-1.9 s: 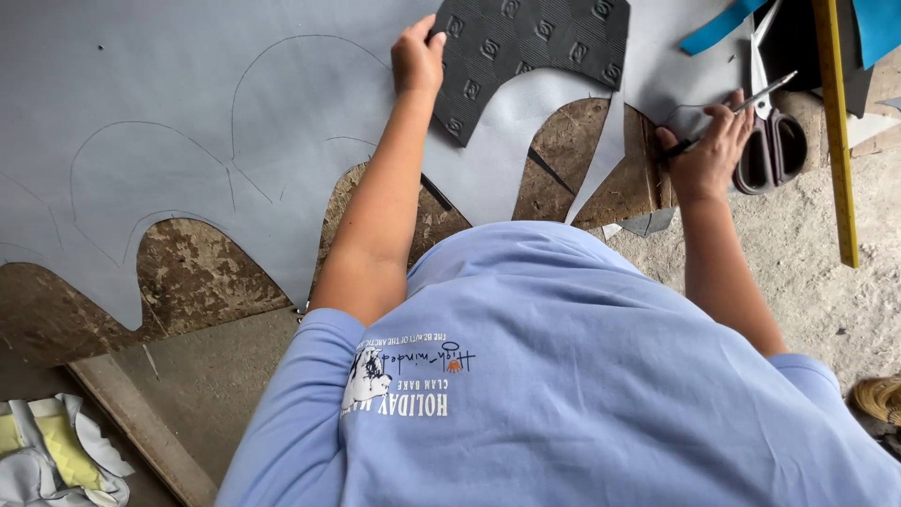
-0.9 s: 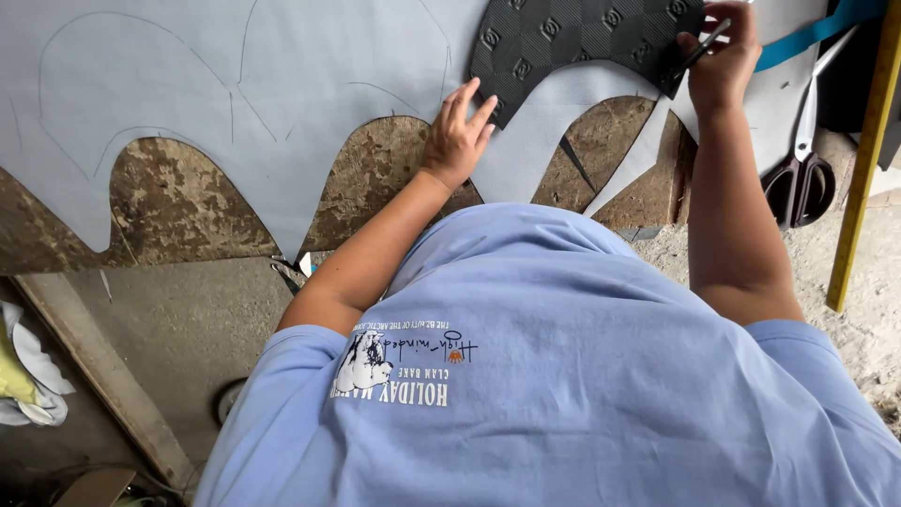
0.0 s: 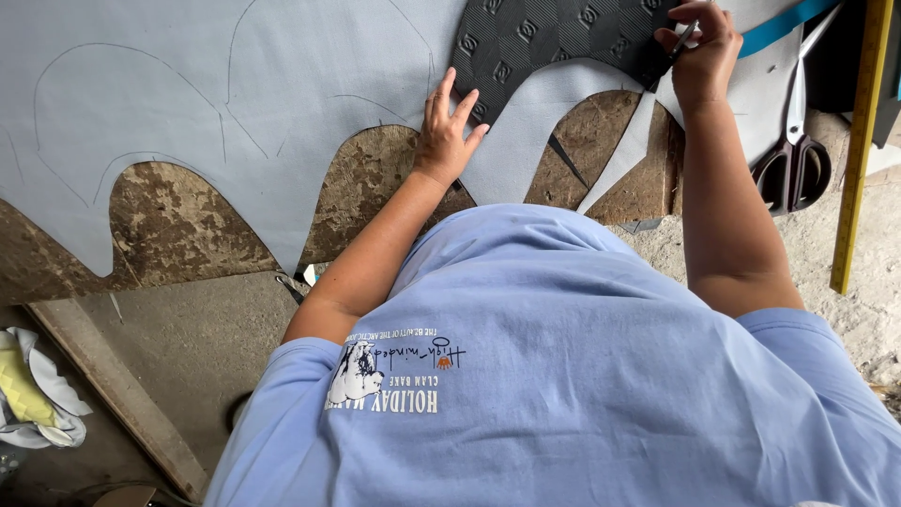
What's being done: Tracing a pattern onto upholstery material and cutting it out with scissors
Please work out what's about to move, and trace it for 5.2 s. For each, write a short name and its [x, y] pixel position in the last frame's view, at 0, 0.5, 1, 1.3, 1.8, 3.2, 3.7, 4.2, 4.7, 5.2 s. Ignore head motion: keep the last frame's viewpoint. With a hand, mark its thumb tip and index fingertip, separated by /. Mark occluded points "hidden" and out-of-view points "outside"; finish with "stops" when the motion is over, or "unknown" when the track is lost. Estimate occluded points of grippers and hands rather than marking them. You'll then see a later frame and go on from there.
dark curved embossed template: [560, 28] [558, 26] [567, 22] [566, 26] [564, 26] [573, 23] [587, 12] [572, 11] outside outside
black and clear pen: [683, 39] [680, 31] [671, 118] [701, 150] [679, 53] [652, 59] [747, 20] [735, 62] [502, 76] [471, 29]
narrow tapered upholstery scrap: [626, 152] [626, 152] [616, 168] [650, 182] stops
left hand: [485, 125]/[477, 91] [486, 123]/[477, 89] [487, 124]/[476, 93] [486, 125]/[477, 94] [492, 120]/[486, 82] [486, 90]/[553, 38] [484, 109]/[555, 35] [530, 88]/[560, 46] [505, 111]/[544, 46] [510, 105]/[545, 57]
right hand: [659, 39]/[673, 14] [656, 29]/[669, 3] [636, 124]/[657, 117] [665, 159]/[682, 145] [670, 62]/[672, 37] [614, 65]/[606, 62] [744, 14]/[726, 12] [689, 64]/[683, 64] [481, 100]/[489, 98] [448, 38]/[460, 39]

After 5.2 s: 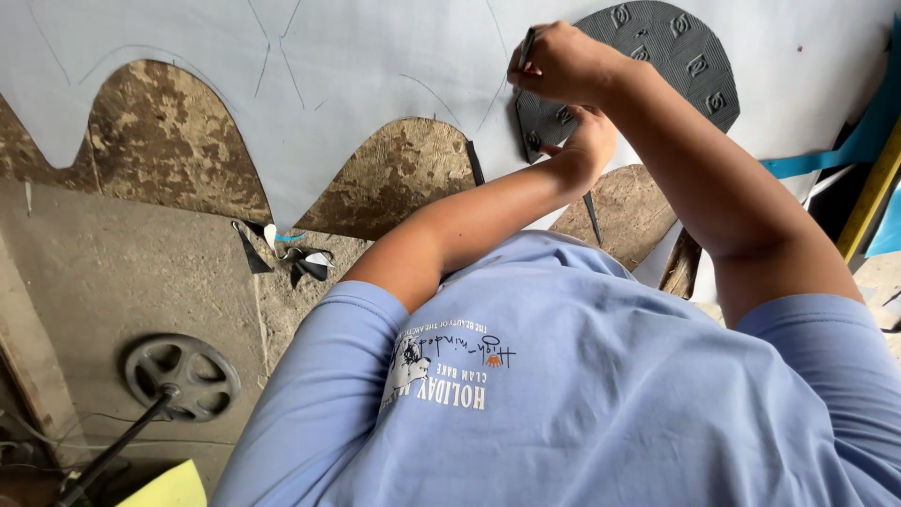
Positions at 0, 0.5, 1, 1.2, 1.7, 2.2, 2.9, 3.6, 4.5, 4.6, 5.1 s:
dark curved embossed template: [645, 49] [639, 63] [670, 99] [637, 106] [889, 290] outside outside stops
black and clear pen: [524, 59] [643, 116] [747, 165] [705, 141] hidden hidden [770, 135] stops
large maroon-handled scissors: [780, 282] [780, 282] [780, 282] [780, 282] [780, 282] [780, 282] [780, 282] [789, 287] [576, 291] [567, 281] [553, 259]
large gray upholstery sheet: [317, 49] [317, 49] [317, 49] [317, 49] [317, 49] [318, 45] [362, 96] [337, 76] [333, 111] stops
left hand: [540, 146]/[587, 115] [539, 144]/[592, 105] [537, 131]/[582, 67] [527, 144]/[537, 79] [495, 220]/[507, 191] [513, 251]/[523, 203] [519, 213]/[530, 203] [512, 212]/[534, 201] [523, 236]/[524, 236] stops
right hand: [516, 67]/[526, 72] [708, 10]/[708, 26] [747, 143]/[742, 139] [695, 119]/[719, 124] outside outside [813, 194]/[843, 176] [751, 302]/[801, 282] [564, 283]/[568, 280] [553, 270]/[557, 275] [537, 243]/[545, 254]

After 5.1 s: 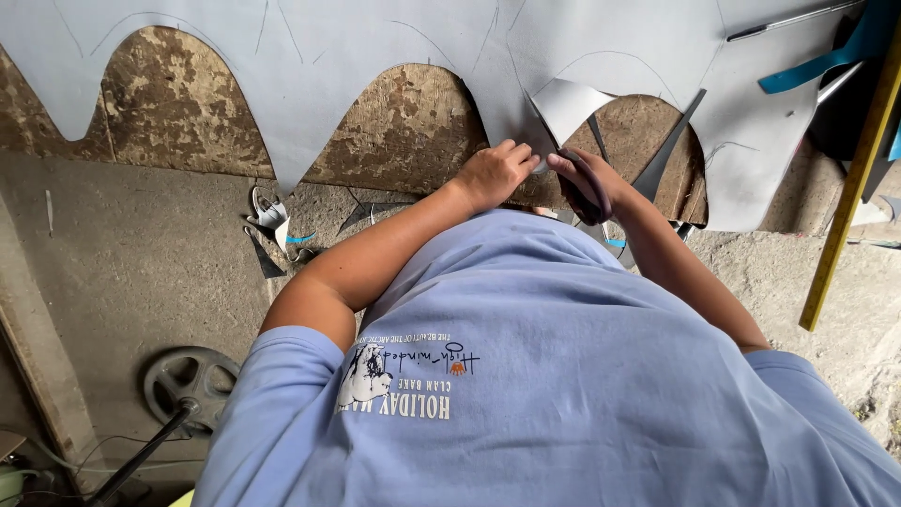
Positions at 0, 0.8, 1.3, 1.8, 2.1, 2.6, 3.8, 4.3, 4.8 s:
large maroon-handled scissors: [563, 152] [538, 115] [608, 157] [681, 158] [693, 155] [707, 131] [748, 81] [739, 69] [739, 38]
large gray upholstery sheet: [331, 35] [319, 23] [343, 0] outside outside outside [383, 7] [398, 24] [398, 37]
left hand: [528, 163]/[532, 163] [516, 168]/[512, 174] [538, 177]/[536, 167] [674, 106]/[688, 96] [688, 96]/[693, 98] [700, 97]/[695, 106] [715, 74]/[719, 46] [720, 80]/[738, 49] [714, 89]/[736, 58]
right hand: [546, 159]/[555, 175] [514, 109]/[529, 128] [595, 150]/[590, 170] [711, 145]/[666, 163] [717, 136]/[686, 162] [733, 115]/[705, 148] [756, 72]/[748, 96] [743, 64]/[740, 85] [739, 34]/[741, 50]

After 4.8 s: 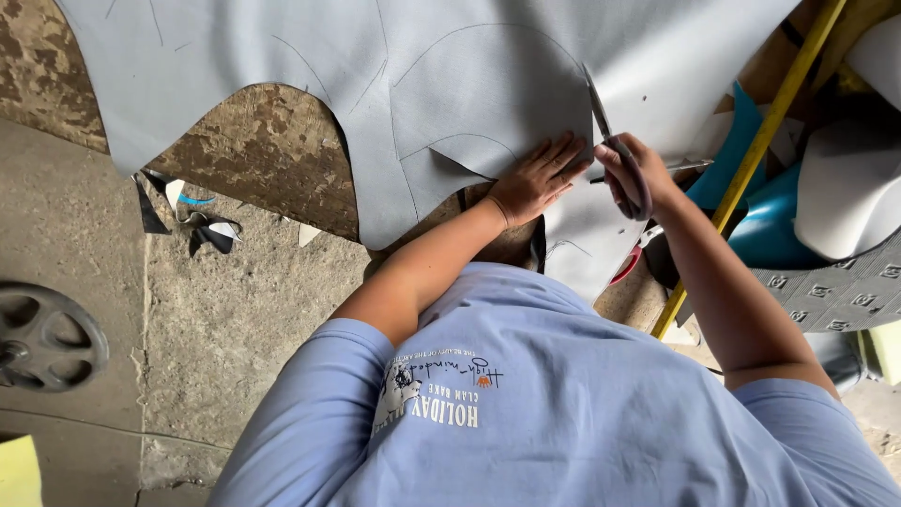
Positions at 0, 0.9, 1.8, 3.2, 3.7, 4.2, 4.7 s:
large maroon-handled scissors: [611, 141] [602, 65] [555, 22] [442, 41] [501, 51] [464, 114] [432, 170]
large gray upholstery sheet: [239, 35] [241, 36] [225, 46] [30, 132] stops
rounded gray upholstery piece: hidden hidden hidden [500, 121] [492, 130] [509, 120] [348, 33]
left hand: [574, 182]/[593, 162] [575, 181]/[591, 162] [572, 185]/[588, 166] [577, 194]/[596, 178] [585, 189]/[588, 157] [475, 31]/[471, 28] [335, 79]/[313, 74]
right hand: [594, 142]/[599, 155] [592, 87]/[601, 92] [555, 48]/[562, 47] [445, 39]/[438, 26] [530, 111]/[530, 52] unknown

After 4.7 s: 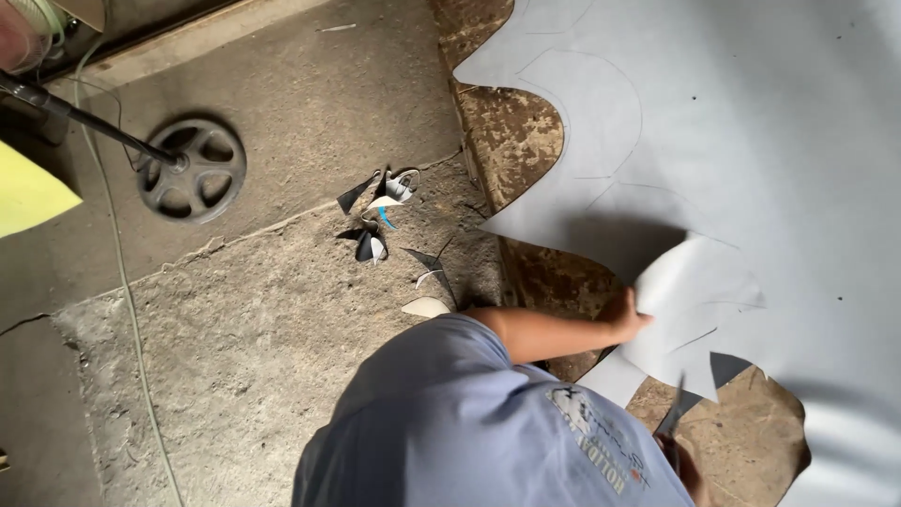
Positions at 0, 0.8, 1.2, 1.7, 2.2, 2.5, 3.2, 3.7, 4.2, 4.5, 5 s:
large maroon-handled scissors: [672, 420] [633, 438] [638, 418] [624, 419] [622, 413] [619, 408] [631, 404] [646, 409] [724, 443] [725, 460] [737, 471]
rounded gray upholstery piece: [693, 307] [639, 305] [635, 306] [624, 322] [627, 326] [627, 328] [640, 325] [637, 336] [688, 352] [725, 366] [738, 362]
left hand: [656, 313]/[638, 294] [617, 371]/[639, 358] [622, 353]/[631, 357] [616, 373]/[616, 375] [617, 379]/[611, 382] [617, 384]/[611, 385] [622, 398]/[619, 395] [637, 313]/[638, 267] [703, 328]/[724, 284] [743, 342]/[768, 296] [751, 342]/[777, 294]
right hand: outside/[770, 479] [636, 435]/[609, 441] [638, 416]/[617, 422] [617, 417]/[608, 427] [615, 403]/[601, 419] [616, 397]/[601, 415] [630, 391]/[600, 408] [645, 399]/[613, 426] [723, 456]/[677, 444] [709, 484]/[699, 456] [719, 482]/[705, 461]

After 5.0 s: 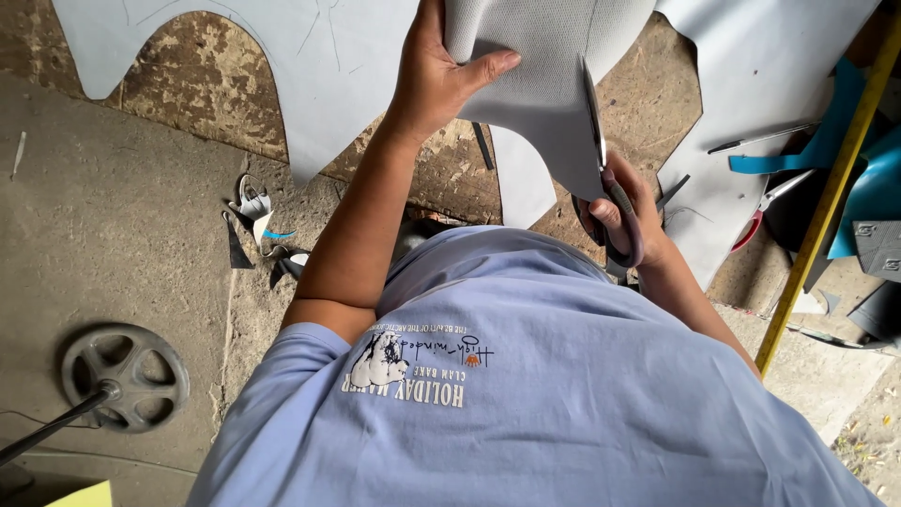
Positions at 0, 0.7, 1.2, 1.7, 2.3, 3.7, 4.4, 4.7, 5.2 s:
large maroon-handled scissors: [605, 175] [611, 155] [631, 169] [647, 152] [695, 138] [555, 155] [524, 116] [514, 100] [511, 67]
large gray upholstery sheet: [327, 56] [327, 56] [327, 56] [327, 56] [327, 56] [370, 44] [354, 50] [349, 50] [335, 28]
rounded gray upholstery piece: [542, 70] [560, 66] [583, 69] [609, 66] [640, 75] [651, 142] stops
left hand: [516, 57]/outside [539, 88]/[507, 9] [568, 117]/[537, 45] [590, 145]/[558, 83] [623, 169]/[588, 113] [495, 121]/[503, 95] [495, 130]/[501, 118] [487, 133]/[487, 128] [490, 131]/[484, 135]
right hand: [595, 206]/[585, 188] [599, 192]/[578, 134] [618, 175]/[592, 120] [645, 152]/[612, 112] [695, 127]/[671, 83] [550, 145]/[545, 170] [515, 110]/[512, 131] [502, 95]/[502, 116] [502, 68]/[506, 86]

